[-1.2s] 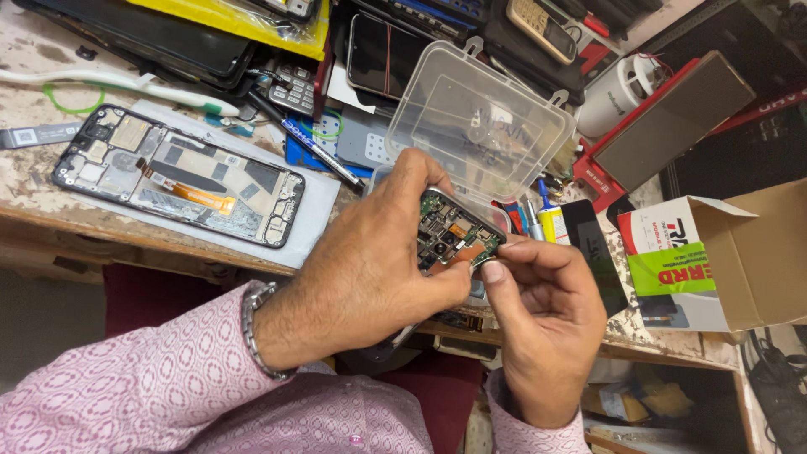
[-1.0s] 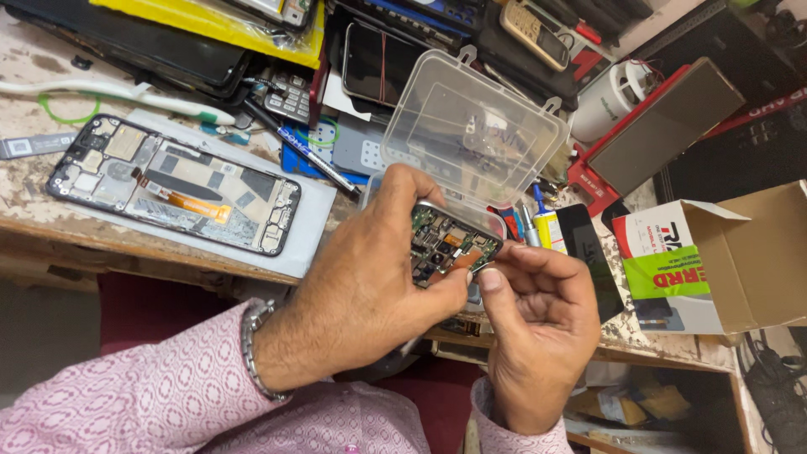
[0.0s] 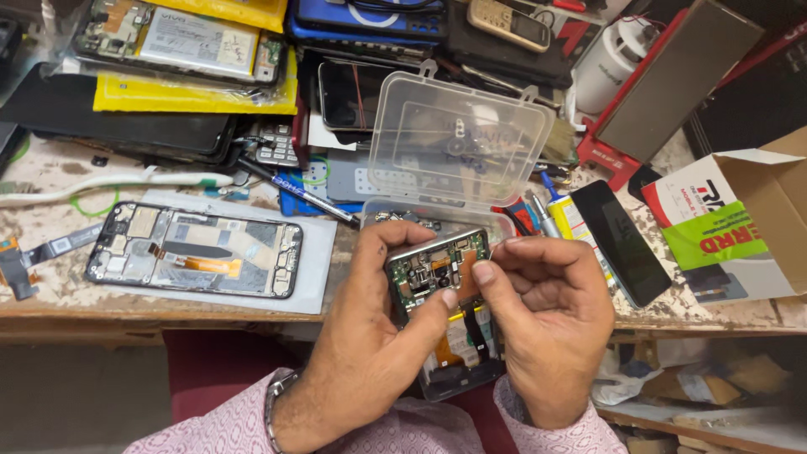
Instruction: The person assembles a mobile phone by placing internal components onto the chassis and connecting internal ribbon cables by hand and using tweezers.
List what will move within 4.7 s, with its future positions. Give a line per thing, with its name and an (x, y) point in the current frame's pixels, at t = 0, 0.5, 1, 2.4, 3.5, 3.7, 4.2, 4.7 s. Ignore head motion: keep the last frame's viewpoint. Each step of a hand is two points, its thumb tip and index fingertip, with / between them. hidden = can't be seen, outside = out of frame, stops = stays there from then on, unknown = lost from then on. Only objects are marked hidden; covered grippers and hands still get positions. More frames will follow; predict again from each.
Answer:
right hand: (487, 270)/(520, 248) (494, 261)/(517, 248) (493, 263)/(504, 242) (490, 273)/(501, 259) (495, 271)/(516, 245) (494, 269)/(510, 247) (487, 269)/(500, 254) (491, 268)/(511, 253)

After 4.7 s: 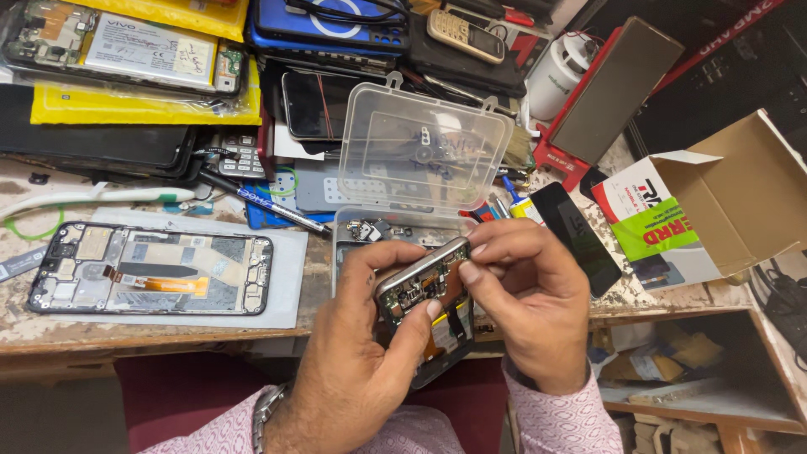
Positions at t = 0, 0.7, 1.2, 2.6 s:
right hand: (466, 270)/(484, 254) (470, 263)/(484, 240) (453, 264)/(464, 252) (462, 263)/(470, 252)

